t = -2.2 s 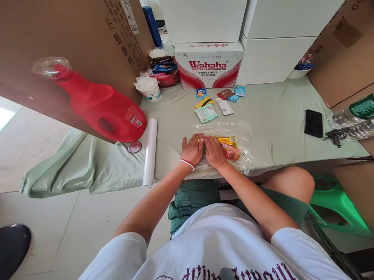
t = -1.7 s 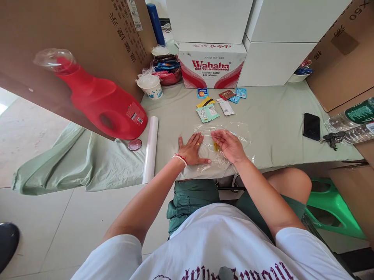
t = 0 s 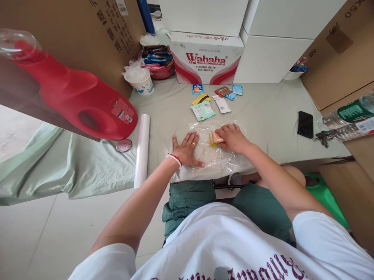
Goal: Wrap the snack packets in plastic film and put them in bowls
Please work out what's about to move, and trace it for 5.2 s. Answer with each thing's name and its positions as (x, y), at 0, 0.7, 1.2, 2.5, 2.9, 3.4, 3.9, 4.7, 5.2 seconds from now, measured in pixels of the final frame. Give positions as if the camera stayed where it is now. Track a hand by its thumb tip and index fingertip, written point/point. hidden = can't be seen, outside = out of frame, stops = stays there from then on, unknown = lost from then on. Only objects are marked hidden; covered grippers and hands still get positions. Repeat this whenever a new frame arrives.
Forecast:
clear plastic film sheet: (216, 150) (218, 149) (219, 149) (218, 153) (217, 152) (216, 152) (218, 150) (218, 136) (218, 136)
orange-pink snack packet: (217, 137) (221, 133) (221, 133) (222, 127) (221, 141) (219, 139) stops
right hand: (220, 143)/(215, 132) (230, 169)/(225, 169) (238, 171)/(232, 171) (225, 129)/(224, 130) (220, 149)/(221, 140) (219, 146)/(215, 134) (231, 176)/(229, 158) (231, 135)/(237, 139) (229, 120)/(229, 124)

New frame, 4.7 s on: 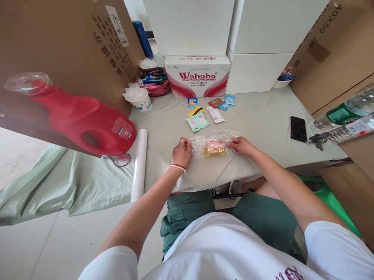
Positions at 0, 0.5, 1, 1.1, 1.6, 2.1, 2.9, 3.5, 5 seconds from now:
clear plastic film sheet: (213, 145) (213, 145) (212, 145) (213, 145) (214, 144) (213, 145) (211, 144) (206, 142) (205, 148)
orange-pink snack packet: (215, 145) (215, 145) (215, 145) (215, 145) (209, 149) (211, 149) (211, 150) (211, 147) (206, 151)
left hand: (189, 142)/(189, 144) (191, 142)/(191, 144) (189, 134)/(189, 139) (195, 134)/(195, 139) (199, 133)/(196, 141) (195, 134)/(193, 139) (188, 133)/(187, 136) (212, 160)/(217, 154) (205, 154)/(208, 157)
right hand: (225, 143)/(231, 148) (222, 130)/(222, 134) (211, 142)/(213, 146) (211, 143)/(212, 148) (211, 146)/(210, 149) (211, 148)/(210, 150) (213, 149)/(209, 150) (210, 145)/(212, 151) (211, 157)/(206, 154)

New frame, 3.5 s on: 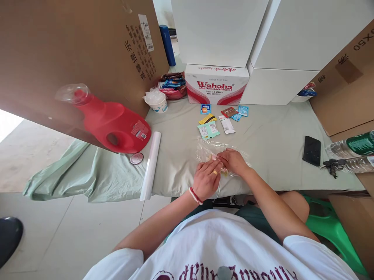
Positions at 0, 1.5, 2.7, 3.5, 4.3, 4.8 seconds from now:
clear plastic film sheet: (214, 153) (214, 159) (224, 164) (225, 168) (227, 168) (222, 161)
left hand: (218, 174)/(223, 168) (211, 166)/(215, 168) (227, 173)/(227, 163) (219, 174)/(224, 164) (219, 177)/(228, 167) (215, 180)/(224, 171)
right hand: (217, 157)/(219, 162) (217, 169)/(212, 164) (220, 177)/(215, 165) (240, 178)/(234, 177) (235, 180)/(238, 181) (219, 158)/(219, 162)

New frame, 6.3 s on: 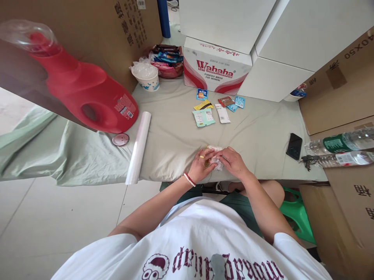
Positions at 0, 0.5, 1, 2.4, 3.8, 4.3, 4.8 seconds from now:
clear plastic film sheet: (215, 156) (211, 152) (210, 146) (264, 102) stops
yellow snack packet: (209, 150) (208, 151) (211, 147) (264, 102) stops
orange-pink snack packet: (215, 156) (212, 151) (210, 143) hidden hidden hidden hidden
white paper cup with blue print: (148, 80) (148, 80) (148, 80) (149, 77) (215, 153) (224, 157) (224, 155)
crumpled white plastic wad: (144, 70) (144, 70) (144, 70) (146, 69) (213, 156) (256, 100) (251, 97)
left hand: (216, 164)/(215, 152) (212, 172)/(220, 159) (211, 145)/(210, 140) (158, 82)/(148, 73) (206, 160)/(212, 148) (206, 163)/(215, 151) (203, 162)/(210, 151)
right hand: (218, 156)/(216, 158) (213, 153)/(215, 151) (224, 157)/(228, 139) unknown

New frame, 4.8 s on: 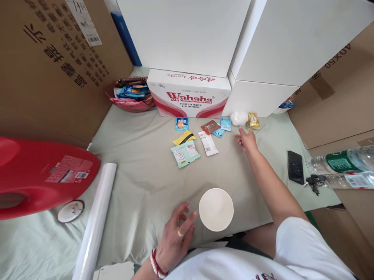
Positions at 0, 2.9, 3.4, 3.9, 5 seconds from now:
white paper cup with blue print: (216, 209) (293, 117) (313, 92) hidden hidden
pink translucent bowl: (132, 101) (132, 101) (132, 101) (132, 101) (134, 115)
bunch of assorted snack packets: (131, 90) (131, 90) (131, 90) (131, 90) (132, 106)
right hand: (239, 126)/(241, 129) (301, 122)/(300, 125) (320, 102)/(316, 102) (272, 155)/(271, 158) (251, 189)/(250, 182)

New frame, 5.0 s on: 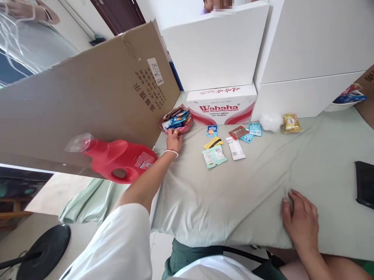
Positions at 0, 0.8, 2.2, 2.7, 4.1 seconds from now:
pink translucent bowl: (178, 124) (196, 149) (232, 128) (263, 174) (321, 178)
bunch of assorted snack packets: (176, 118) (195, 144) hidden (213, 136) (213, 136)
left hand: (181, 136)/(181, 132) (185, 164)/(181, 158) (214, 134)/(211, 141) (235, 181)/(235, 184) (197, 193)/(195, 178)
right hand: (285, 202)/(286, 194) (288, 203)/(285, 195) (291, 203)/(285, 197) (326, 226)/(305, 202) (319, 125)/(323, 124)

